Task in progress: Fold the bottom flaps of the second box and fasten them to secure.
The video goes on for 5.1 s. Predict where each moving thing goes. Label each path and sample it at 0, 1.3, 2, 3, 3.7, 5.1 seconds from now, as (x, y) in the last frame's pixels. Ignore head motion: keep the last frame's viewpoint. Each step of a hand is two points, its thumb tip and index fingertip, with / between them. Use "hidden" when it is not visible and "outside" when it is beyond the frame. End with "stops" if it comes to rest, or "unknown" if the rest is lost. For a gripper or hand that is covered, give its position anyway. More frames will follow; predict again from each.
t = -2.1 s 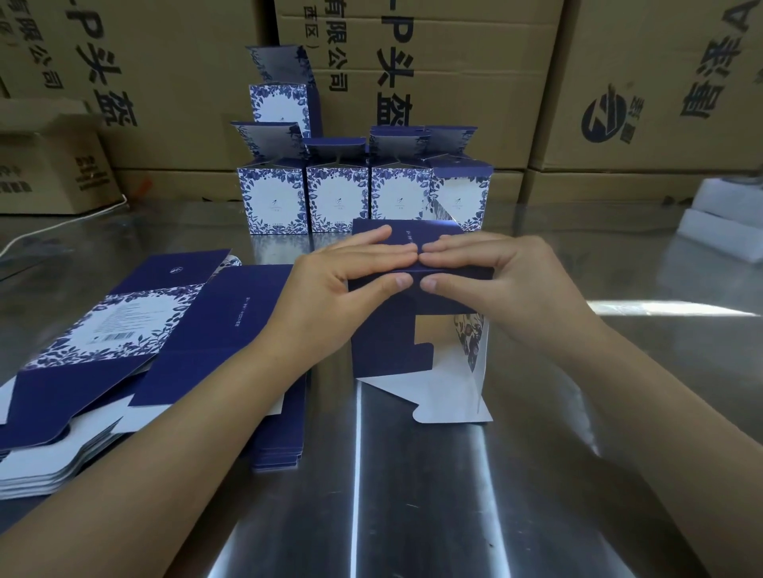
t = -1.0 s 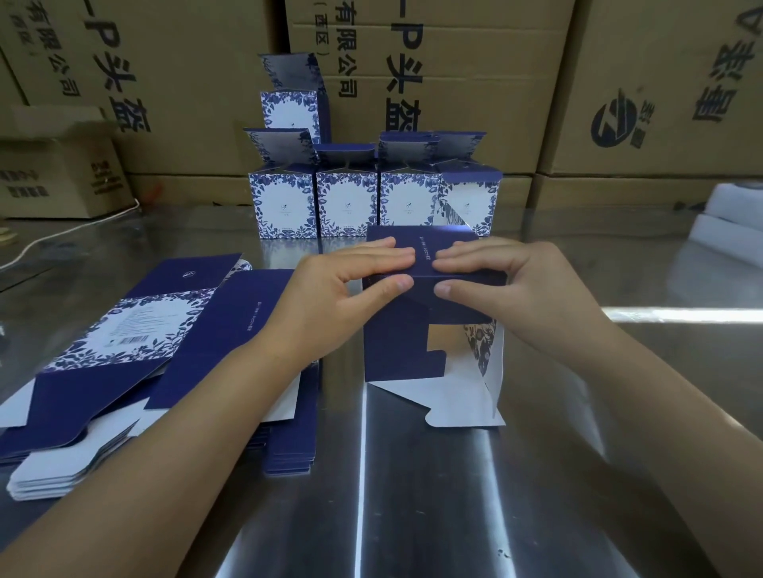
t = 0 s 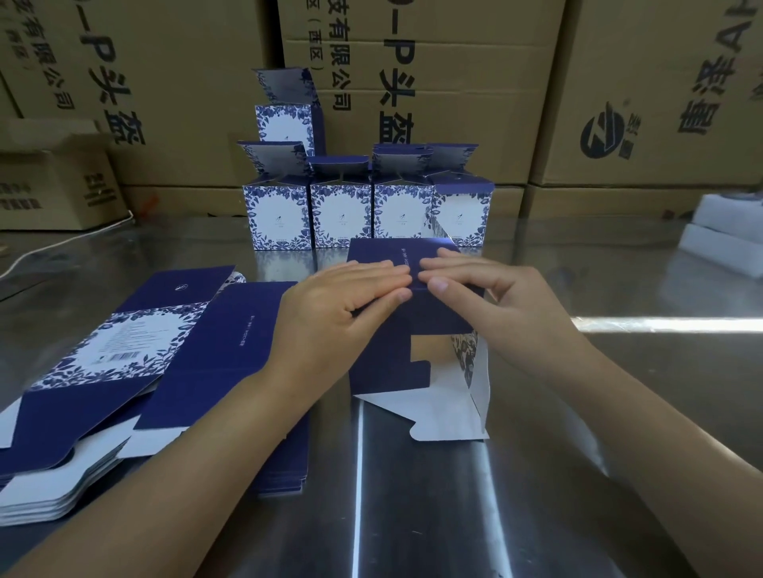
navy floral cardboard box: (415, 322) (416, 322) (412, 312) (425, 247) (455, 259) (441, 303)
left hand: (405, 288)/(408, 268) (371, 293)/(385, 268) (379, 289)/(386, 255) (371, 284)/(366, 238) (362, 251)/(400, 262) (403, 337)/(397, 262)
right hand: (427, 285)/(416, 276) (433, 279)/(419, 275) (467, 257)/(450, 238) (488, 247)/(470, 228) (527, 218)/(489, 217) (448, 295)/(445, 266)

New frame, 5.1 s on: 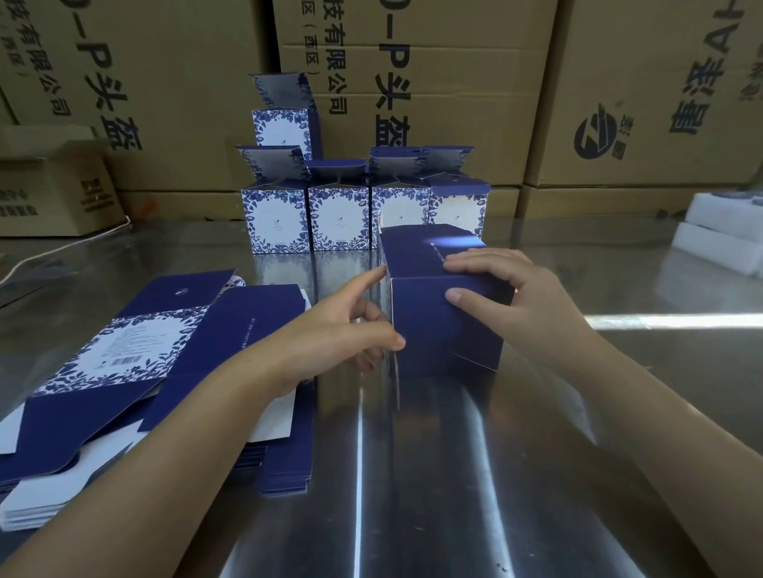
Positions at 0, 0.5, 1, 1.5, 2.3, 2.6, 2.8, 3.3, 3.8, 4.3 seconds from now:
navy floral cardboard box: (441, 303) (446, 308) (450, 311) (451, 311) (433, 315) (426, 318) stops
left hand: (404, 337)/(397, 263) (407, 306)/(418, 273) (406, 312)/(424, 274) (406, 306)/(431, 273) (397, 293)/(397, 294) (403, 303)/(415, 281) (400, 299)/(413, 275) (397, 298)/(409, 268) stops
right hand: (448, 295)/(444, 266) (449, 301)/(442, 272) (425, 296)/(431, 270) (419, 288)/(423, 281) (433, 309)/(431, 275) (429, 303)/(427, 272) (426, 300)/(424, 274) (428, 297)/(425, 280) (424, 299)/(421, 271) (435, 301)/(431, 270)

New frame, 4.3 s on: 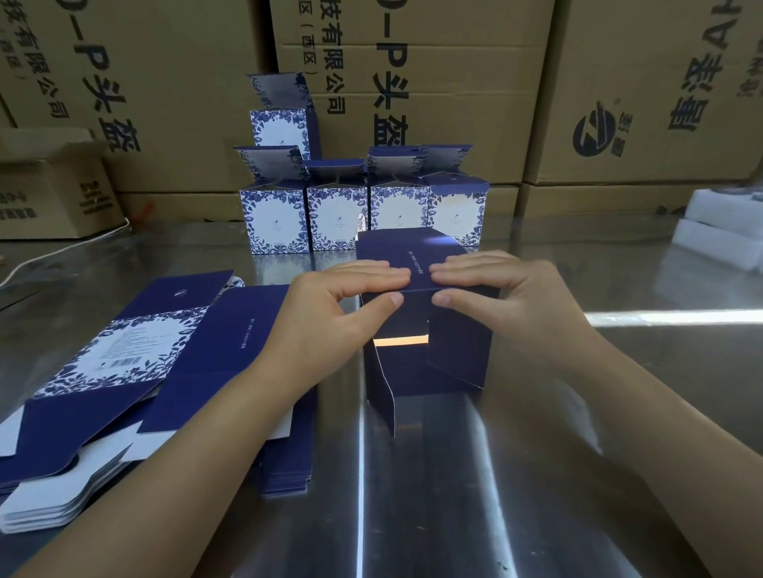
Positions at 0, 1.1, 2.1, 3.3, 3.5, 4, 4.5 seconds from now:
left hand: (396, 295)/(406, 265) (390, 293)/(405, 269) (387, 292)/(403, 267) (417, 295)/(425, 284) (421, 294)/(427, 286) (414, 286)/(425, 287) (335, 242)/(366, 285)
right hand: (434, 300)/(429, 268) (463, 298)/(457, 273) (468, 295)/(461, 274) (420, 301)/(415, 270) (432, 306)/(426, 284) (432, 303)/(428, 281) (455, 267)/(443, 266)

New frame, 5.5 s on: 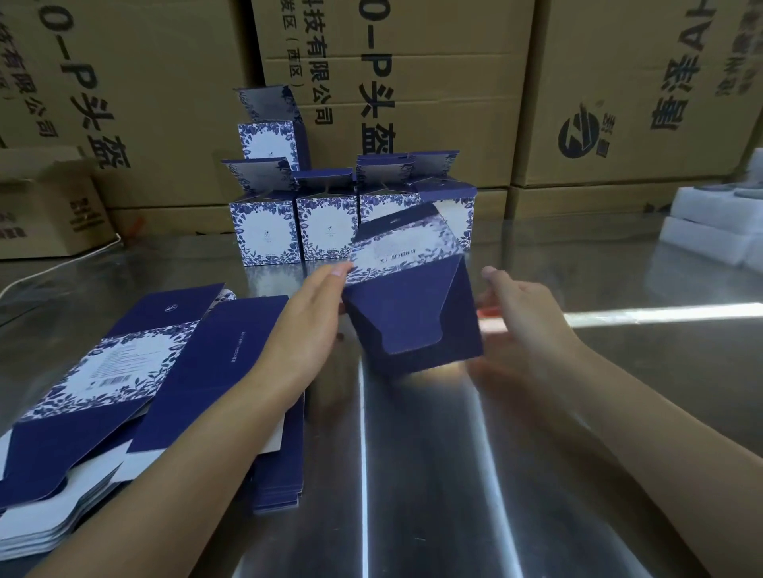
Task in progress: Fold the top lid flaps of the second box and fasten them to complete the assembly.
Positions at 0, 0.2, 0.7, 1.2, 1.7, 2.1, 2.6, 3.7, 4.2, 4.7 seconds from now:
navy floral cardboard box: (411, 293) (400, 305) (416, 312) (416, 315) (415, 316) (415, 317) (414, 317) (408, 327) stops
left hand: (329, 262)/(359, 256) (326, 261)/(356, 254) (356, 278)/(368, 281) (385, 306)/(394, 286) (385, 309)/(396, 283) (387, 307)/(395, 281) (389, 304)/(397, 279) (399, 314)/(402, 271) (404, 306)/(410, 299) (411, 315)/(412, 291)
right hand: (486, 266)/(471, 302) (462, 264)/(447, 309) (457, 275)/(442, 254) (421, 306)/(411, 288) (411, 316)/(408, 289) (409, 313)/(406, 289) (403, 309)/(401, 274) (396, 319)/(396, 297) (413, 322)/(399, 286) (422, 323)/(407, 293)

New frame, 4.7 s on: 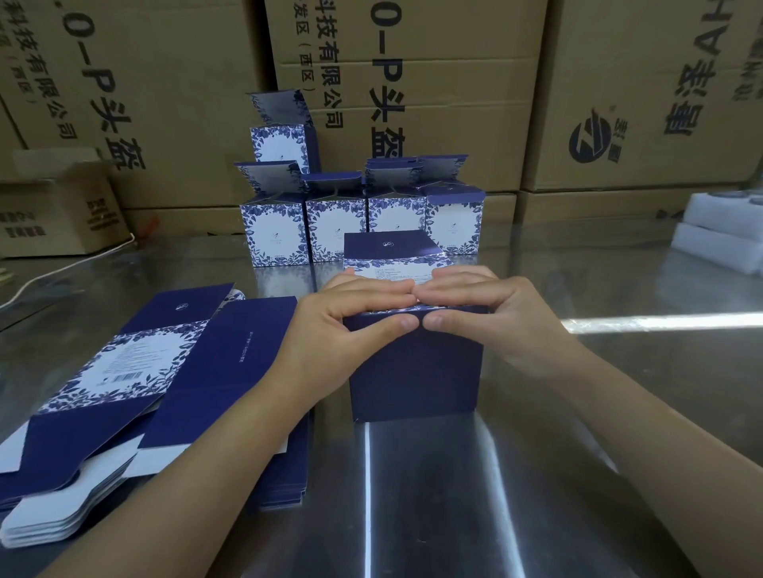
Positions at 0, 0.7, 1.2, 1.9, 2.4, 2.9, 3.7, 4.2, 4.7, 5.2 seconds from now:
navy floral cardboard box: (414, 330) (414, 329) (412, 328) (412, 328) (411, 328) (408, 326) (408, 313) (408, 309) (403, 313) (403, 314)
left hand: (417, 319)/(418, 294) (416, 313)/(418, 294) (414, 315)/(416, 290) (412, 320)/(418, 288) (400, 320)/(408, 289) (394, 319)/(404, 290) (376, 311)/(381, 286) (362, 297)/(368, 288) (386, 303)/(393, 284) (405, 306)/(409, 292)
right hand: (427, 326)/(413, 297) (423, 316)/(413, 292) (418, 314)/(410, 292) (429, 322)/(413, 299) (445, 326)/(425, 296) (449, 322)/(431, 296) (459, 311)/(449, 290) (458, 303)/(449, 284) (429, 308)/(423, 291) (414, 314)/(409, 300)

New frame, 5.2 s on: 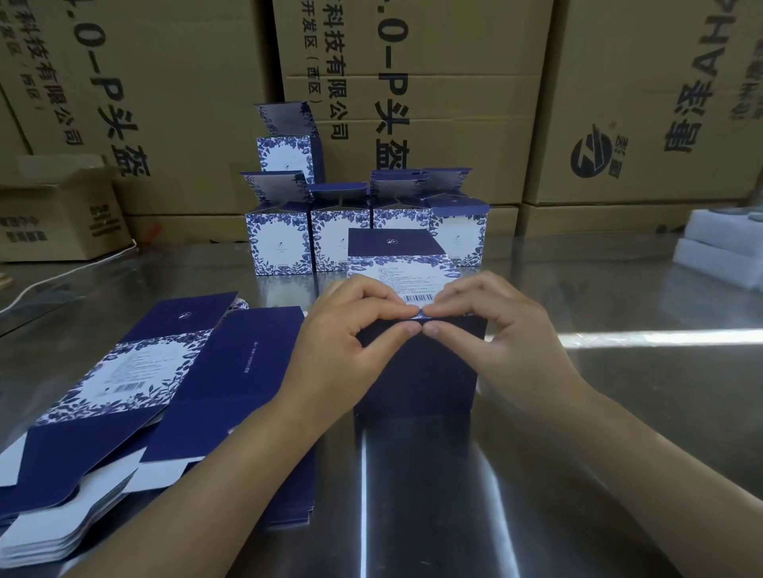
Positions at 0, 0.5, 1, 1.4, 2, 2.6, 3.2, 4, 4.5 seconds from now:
navy floral cardboard box: (414, 328) (414, 329) (409, 319) (410, 320) (409, 319) (409, 319) (409, 297) (437, 283) (422, 290)
left hand: (416, 320)/(420, 305) (418, 317)/(418, 308) (398, 340)/(384, 262) (395, 331)/(389, 285) (393, 321)/(385, 282) (349, 281)/(371, 272) (370, 290)/(392, 297) (350, 252)/(390, 256) (396, 313)/(371, 255)
right hand: (425, 327)/(420, 313) (425, 325)/(424, 312) (424, 358)/(439, 283) (423, 337)/(445, 288) (423, 326)/(444, 284) (469, 281)/(455, 263) (459, 284)/(436, 284) (499, 263)/(440, 275) (492, 250)/(462, 268)

